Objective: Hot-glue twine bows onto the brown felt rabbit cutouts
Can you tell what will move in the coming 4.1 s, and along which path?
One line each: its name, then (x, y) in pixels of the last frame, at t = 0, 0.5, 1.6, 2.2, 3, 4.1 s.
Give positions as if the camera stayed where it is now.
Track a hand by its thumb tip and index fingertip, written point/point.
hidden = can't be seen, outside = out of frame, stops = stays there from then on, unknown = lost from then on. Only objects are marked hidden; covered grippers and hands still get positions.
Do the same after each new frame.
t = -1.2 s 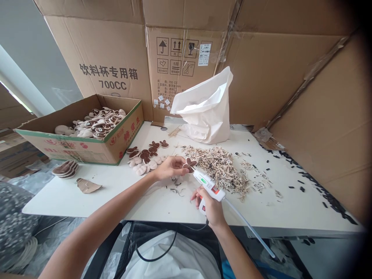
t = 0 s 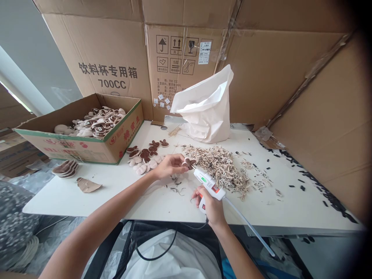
white hot glue gun: (209, 184) (213, 184) (217, 181) (217, 181) (216, 181) (210, 182)
brown felt rabbit cutout: (189, 164) (189, 162) (199, 177) (198, 176) (198, 177) (186, 178)
small twine bow: hidden hidden hidden hidden (174, 152) (183, 156)
left hand: (188, 170)/(185, 166) (189, 168)/(185, 165) (168, 151)/(171, 148) (174, 157)/(175, 155) (174, 153)/(176, 150) (184, 156)/(184, 157)
right hand: (198, 186)/(198, 195) (204, 181)/(198, 186) (200, 181)/(202, 181) (200, 181)/(201, 181) (200, 181)/(201, 181) (196, 182)/(196, 183)

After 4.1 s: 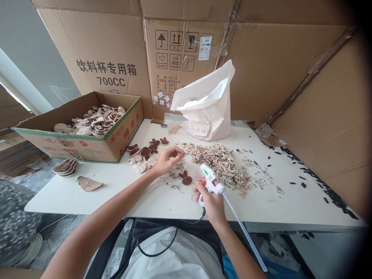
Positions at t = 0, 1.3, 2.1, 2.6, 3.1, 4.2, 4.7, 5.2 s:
small twine bow: (184, 154) (199, 179) (200, 178) (200, 178) (200, 176) (200, 177) stops
left hand: (185, 154)/(185, 154) (200, 180)/(201, 181) (199, 178)/(198, 178) (200, 178)/(199, 179) (191, 161)/(190, 161) (193, 170)/(196, 167) (199, 177)/(200, 178) (197, 175)/(196, 177)

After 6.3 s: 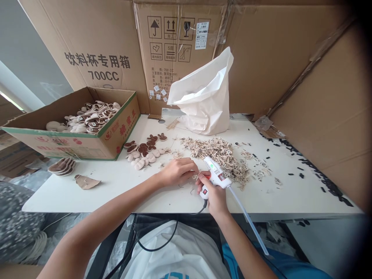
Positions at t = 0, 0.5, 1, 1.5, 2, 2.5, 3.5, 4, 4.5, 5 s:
small twine bow: (196, 177) (197, 177) hidden hidden hidden hidden (200, 173) (199, 174) (194, 171) (187, 166)
left hand: (196, 172)/(198, 174) (195, 175)/(197, 177) (191, 173)/(198, 178) (192, 168)/(193, 171) (167, 144)/(168, 148) (173, 146)/(172, 146) (199, 177)/(196, 175) (199, 175)/(194, 174) (195, 170)/(192, 172) (190, 165)/(189, 167)

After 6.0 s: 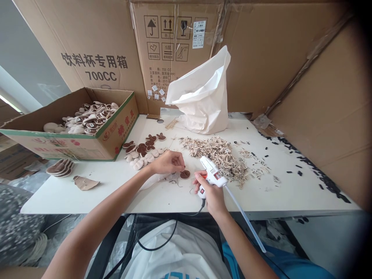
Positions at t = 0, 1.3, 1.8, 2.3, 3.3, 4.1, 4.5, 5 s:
left hand: (185, 170)/(184, 168) (186, 165)/(185, 165) (185, 166)/(186, 165) (183, 168)/(185, 168) (180, 170)/(183, 169) (177, 175)/(185, 171) (181, 176)/(185, 171) (180, 172)/(184, 171)

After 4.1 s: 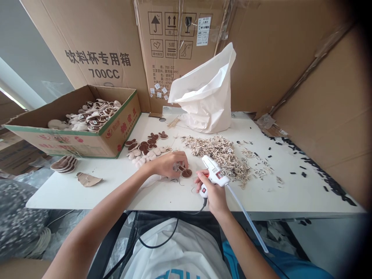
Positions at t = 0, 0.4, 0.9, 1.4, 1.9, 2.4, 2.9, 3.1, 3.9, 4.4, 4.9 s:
brown felt rabbit cutout: (186, 172) (187, 172) (187, 171) (184, 170) (185, 167) (194, 167) stops
small twine bow: (183, 169) hidden hidden hidden hidden (196, 166) (198, 162) stops
left hand: (179, 173)/(187, 170) (183, 174)/(187, 170) (182, 171)/(186, 169) (180, 164)/(188, 167) (188, 174)/(190, 161) (196, 177)/(198, 163) (196, 178)/(194, 166) (197, 176)/(196, 166) (197, 176)/(197, 168) (198, 178)/(197, 168) (198, 181)/(199, 168)

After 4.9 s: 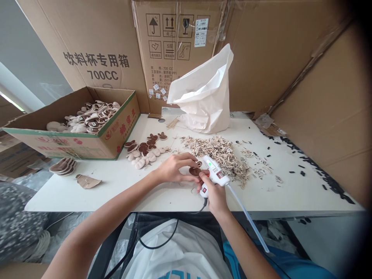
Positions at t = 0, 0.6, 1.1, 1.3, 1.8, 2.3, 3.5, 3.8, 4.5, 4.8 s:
brown felt rabbit cutout: (195, 169) (194, 168) (195, 169) (194, 168) (193, 169) (193, 170) (191, 171) (190, 161) (187, 156) (187, 155)
small twine bow: (199, 164) (194, 165) (195, 165) (194, 165) (193, 166) (193, 167) (192, 167) (189, 157) (185, 151) (185, 151)
left hand: (198, 182)/(198, 168) (198, 171)/(194, 174) (197, 171)/(195, 173) (196, 170)/(196, 171) (196, 171)/(193, 172) (196, 171)/(194, 171) (194, 173)/(193, 174) (192, 161)/(189, 163) (186, 154)/(183, 158) (186, 154)/(183, 158)
right hand: (200, 172)/(201, 173) (198, 172)/(200, 173) (199, 172)/(200, 174) (198, 173)/(200, 174) (198, 173)/(199, 174) (198, 172)/(199, 174) (198, 173)/(200, 174) (202, 170)/(202, 173) (203, 173)/(201, 182) (201, 174)/(199, 184)

